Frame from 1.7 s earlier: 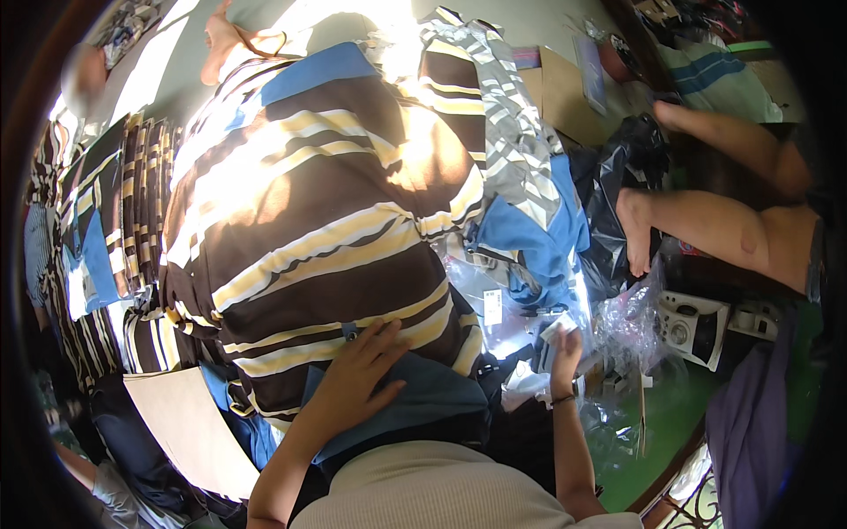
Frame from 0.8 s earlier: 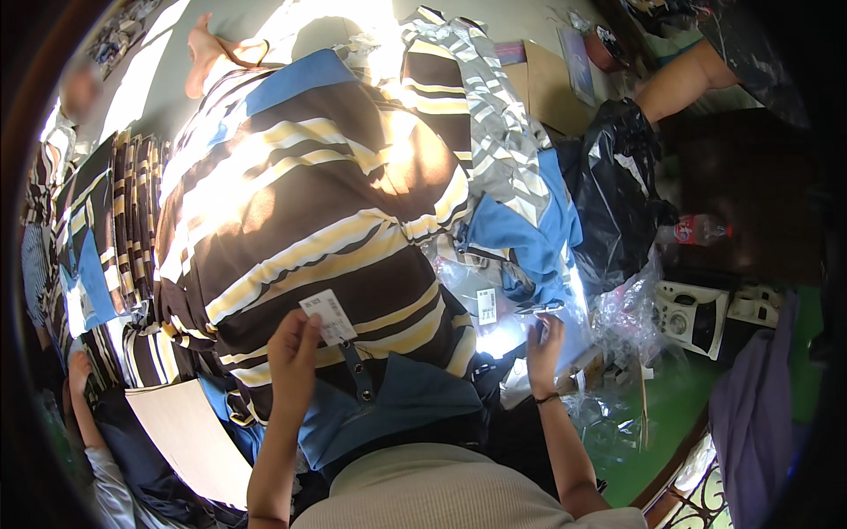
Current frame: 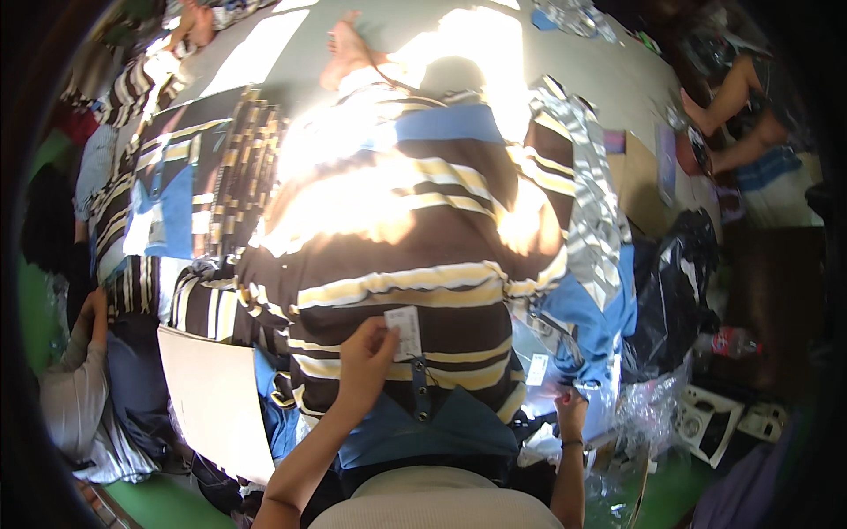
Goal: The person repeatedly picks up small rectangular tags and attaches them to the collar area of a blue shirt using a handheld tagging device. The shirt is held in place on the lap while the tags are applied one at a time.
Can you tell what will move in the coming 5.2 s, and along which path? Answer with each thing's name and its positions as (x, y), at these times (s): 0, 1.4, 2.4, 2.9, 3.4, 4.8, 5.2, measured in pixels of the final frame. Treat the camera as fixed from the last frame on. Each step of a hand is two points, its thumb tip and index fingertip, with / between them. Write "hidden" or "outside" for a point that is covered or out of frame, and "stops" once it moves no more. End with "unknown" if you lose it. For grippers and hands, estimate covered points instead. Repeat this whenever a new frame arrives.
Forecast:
small white paper tag: (402, 332) (400, 337) (408, 332) (408, 332) (413, 346) (480, 419) (481, 425)
left hand: (398, 333)/(396, 327) (410, 378)/(386, 363) (403, 329)/(398, 319) (401, 328)/(400, 323) (401, 355)/(391, 351) (432, 464)/(434, 451) (436, 480)/(432, 454)
right hand: (560, 397)/(562, 395) (424, 389)/(422, 380) (440, 352)/(439, 351) (430, 352)/(429, 353) (477, 349)/(475, 340) (450, 461)/(450, 451) (448, 478)/(447, 465)

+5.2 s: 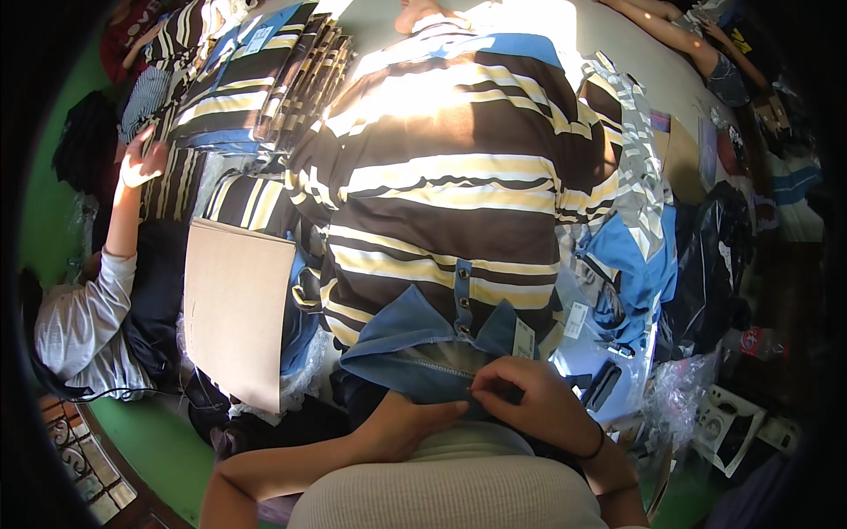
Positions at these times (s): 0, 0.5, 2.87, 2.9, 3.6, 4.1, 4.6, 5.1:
brown striped shirt with blue collar: (443, 251) (443, 251) (447, 263) (446, 262) (445, 269) (443, 263) (445, 256) (443, 246)
left hand: (462, 407)/(460, 379) (461, 407)/(461, 375) (452, 377)/(449, 368) (451, 374)/(449, 367) (450, 373)/(447, 364) (458, 354)/(457, 349) (464, 293)/(463, 287) (466, 263)/(460, 260)
right hand: (477, 402)/(477, 388) (479, 407)/(478, 391) (467, 371)/(471, 359) (466, 371)/(472, 358) (456, 369)/(460, 363) (462, 354)/(462, 350) (466, 317)/(480, 305) (468, 287)/(479, 271)

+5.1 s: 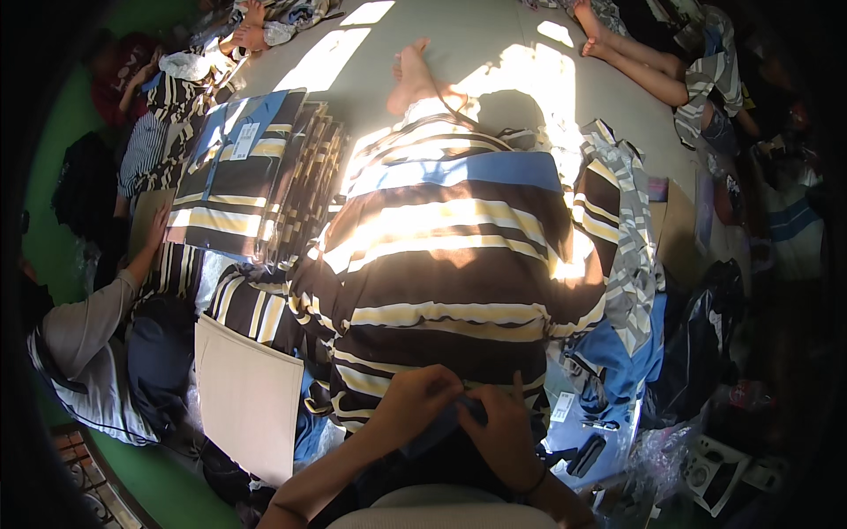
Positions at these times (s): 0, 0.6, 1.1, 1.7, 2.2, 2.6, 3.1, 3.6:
brown striped shirt with blue collar: (439, 365) (439, 360) (442, 359) (444, 367) (458, 311) (462, 265) (464, 274) hidden
bunch of brown striped polo shirts: (450, 227) (450, 227) (450, 227) (450, 227) (450, 227) (450, 227) (463, 168) (446, 293)
left hand: (459, 391)/(454, 384) (453, 390)/(456, 390) (454, 392)/(456, 390) (395, 428)/(393, 403) (316, 275)/(318, 264) (391, 194)/(374, 172) (371, 249)/(365, 216) (327, 446)/(335, 434)
right hand: (460, 411)/(471, 397) (459, 408)/(471, 398) (460, 407)/(472, 399) (498, 433)/(522, 404) (597, 295)/(598, 289) (533, 218)/(535, 190) (534, 235)/(542, 198) (554, 448)/(541, 431)

